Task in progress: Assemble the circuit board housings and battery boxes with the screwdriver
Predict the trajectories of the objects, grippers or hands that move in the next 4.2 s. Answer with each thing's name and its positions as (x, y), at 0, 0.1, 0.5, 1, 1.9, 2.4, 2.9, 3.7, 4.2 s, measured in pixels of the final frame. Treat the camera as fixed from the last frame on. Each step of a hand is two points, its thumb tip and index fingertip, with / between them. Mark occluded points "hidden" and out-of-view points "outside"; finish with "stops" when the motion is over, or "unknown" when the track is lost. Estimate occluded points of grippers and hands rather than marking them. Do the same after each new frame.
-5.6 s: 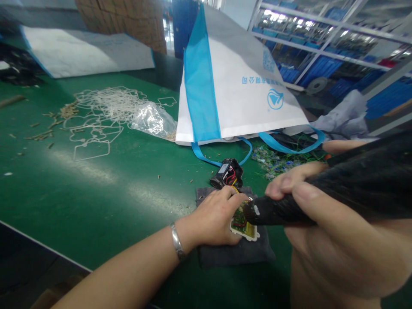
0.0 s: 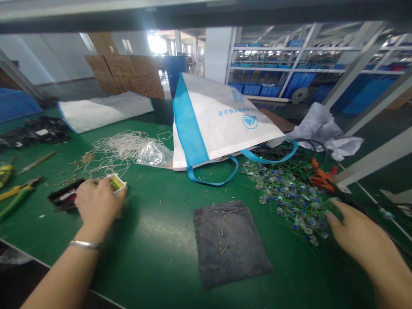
left hand: (131, 184)/(120, 183) (145, 186)/(135, 184) (223, 226)/(223, 226) (225, 237)/(226, 241) (220, 207)/(223, 211) (81, 138)/(88, 141) unknown

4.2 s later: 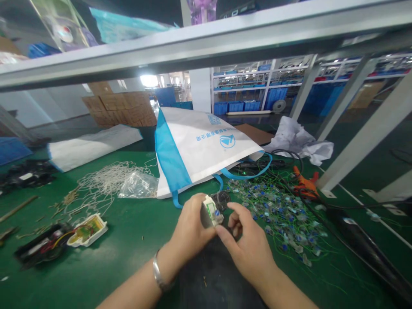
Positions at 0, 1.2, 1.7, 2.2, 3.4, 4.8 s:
black electric screwdriver: (362, 243) (362, 243) (362, 243) (362, 243) (362, 243) (373, 231)
closed black and white housing unit: (213, 210) (208, 225) (168, 204) (190, 215) (179, 216) (208, 248)
blue seal with green wire: (217, 213) (214, 257) (233, 255) hidden hidden hidden
left hand: (214, 220)/(208, 198) (204, 237)/(206, 219) (173, 206)/(159, 194) (175, 207)/(185, 205) (173, 206)/(181, 201) (206, 254)/(202, 234)
right hand: (221, 224)/(225, 209) (202, 250)/(209, 263) (219, 241)/(229, 257) (245, 220)/(245, 201) (243, 217)/(240, 223) (355, 231)/(371, 230)

